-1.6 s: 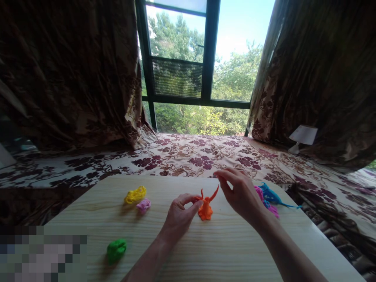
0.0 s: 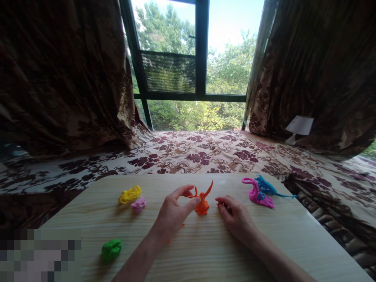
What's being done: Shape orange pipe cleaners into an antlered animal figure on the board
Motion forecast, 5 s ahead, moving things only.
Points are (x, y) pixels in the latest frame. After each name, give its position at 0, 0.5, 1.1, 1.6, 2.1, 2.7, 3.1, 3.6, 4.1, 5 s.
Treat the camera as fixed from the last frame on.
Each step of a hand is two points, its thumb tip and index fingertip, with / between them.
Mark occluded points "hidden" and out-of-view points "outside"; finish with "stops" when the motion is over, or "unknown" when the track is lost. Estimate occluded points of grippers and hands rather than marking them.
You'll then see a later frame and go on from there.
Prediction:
orange clay lump: (164, 231) (173, 231) (188, 229) (179, 229) (180, 232) (181, 237) stops
short thin orange clay strip: hidden hidden hidden (211, 220) hidden hidden hidden hidden (215, 221) (220, 188)
left hand: (196, 198)/(193, 186) (180, 231)/(179, 235) (203, 230)/(208, 239) (189, 226)/(187, 243) (190, 221)/(195, 229) (182, 203)/(187, 204) (183, 203)/(188, 205) (183, 202)/(188, 207) (181, 199)/(186, 205) (204, 200)/(204, 199)
right hand: (223, 205)/(216, 202) (219, 214)/(213, 215) (208, 236)/(205, 237) (214, 221)/(210, 221) (225, 231)/(216, 216) (218, 239)/(212, 212) (220, 239)/(212, 212) (219, 240)/(213, 212) (225, 253)/(216, 221) (220, 186)/(216, 187)

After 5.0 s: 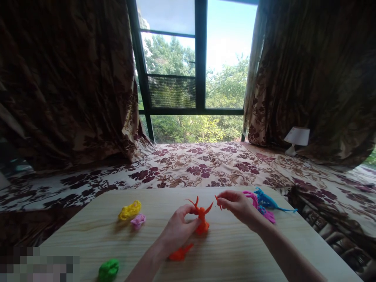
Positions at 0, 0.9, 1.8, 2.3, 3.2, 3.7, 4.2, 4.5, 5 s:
short thin orange clay strip: (219, 203) (206, 209) (204, 208) (204, 209) (203, 211) (202, 210) (205, 210) stops
right hand: (219, 200)/(215, 202) (211, 205)/(207, 206) (210, 208)/(205, 208) (208, 209)/(204, 209) (209, 210)/(206, 211) (207, 213)/(206, 213) (211, 214)/(207, 209) (211, 214)/(209, 213) (209, 215)/(205, 213)

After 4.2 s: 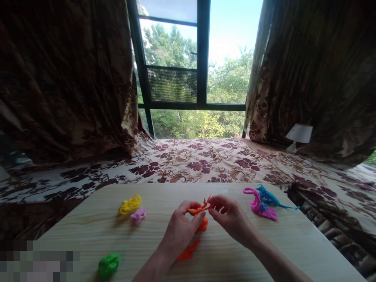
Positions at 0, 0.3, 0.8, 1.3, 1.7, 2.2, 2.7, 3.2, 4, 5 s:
left hand: (204, 211)/(203, 209) (206, 216)/(204, 210) (206, 214)/(204, 211) (201, 215)/(204, 211) (203, 214)/(205, 211) (203, 214)/(206, 212) (204, 213)/(204, 211) (193, 216)/(192, 205) (191, 253)/(194, 256) (186, 221)/(187, 208)
right hand: (213, 210)/(208, 205) (213, 210)/(210, 210) (211, 211)/(207, 209) (211, 211)/(206, 211) (210, 211)/(206, 212) (211, 211)/(206, 209) (214, 208)/(209, 209) (222, 225)/(216, 223) (220, 237)/(216, 240) (226, 265)/(215, 239)

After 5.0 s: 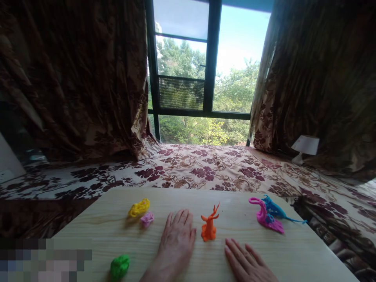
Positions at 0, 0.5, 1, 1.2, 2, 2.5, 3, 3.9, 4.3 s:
long thin orange clay strip: hidden hidden hidden (225, 234) (230, 254) (235, 246) (210, 202) (205, 207) (206, 207)
left hand: (194, 227)/(195, 214) (194, 227)/(195, 214) (195, 226)/(196, 214) (194, 227)/(196, 214) (192, 222)/(194, 210) (185, 212)/(189, 204) (213, 210)/(216, 209) (207, 209)/(209, 214) (209, 213)/(215, 214)

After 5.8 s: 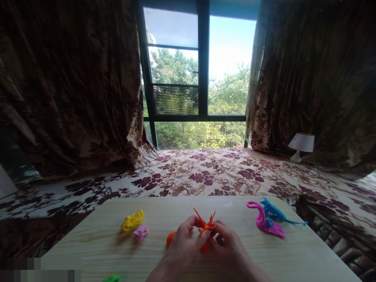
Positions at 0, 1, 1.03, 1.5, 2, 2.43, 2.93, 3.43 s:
left hand: (208, 230)/(207, 230) (206, 234)/(205, 229) (205, 234)/(206, 229) (206, 233)/(208, 231) (205, 236)/(208, 231) (208, 239)/(209, 235) (209, 234)/(212, 234) (207, 237)/(212, 237)
right hand: (207, 236)/(202, 234) (207, 237)/(203, 235) (208, 237)/(203, 235) (209, 237)/(205, 234) (208, 238)/(205, 235) (226, 220)/(216, 210) (213, 222)/(208, 221) (212, 217)/(208, 217)

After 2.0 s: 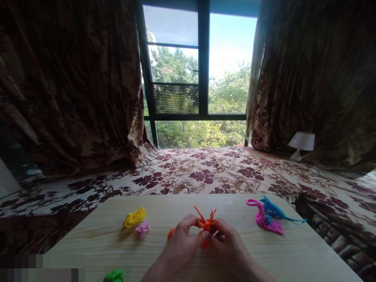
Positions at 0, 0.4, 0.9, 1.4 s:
right hand: (208, 234)/(204, 231) (225, 217)/(216, 207) (212, 218)/(208, 217) (211, 214)/(208, 214)

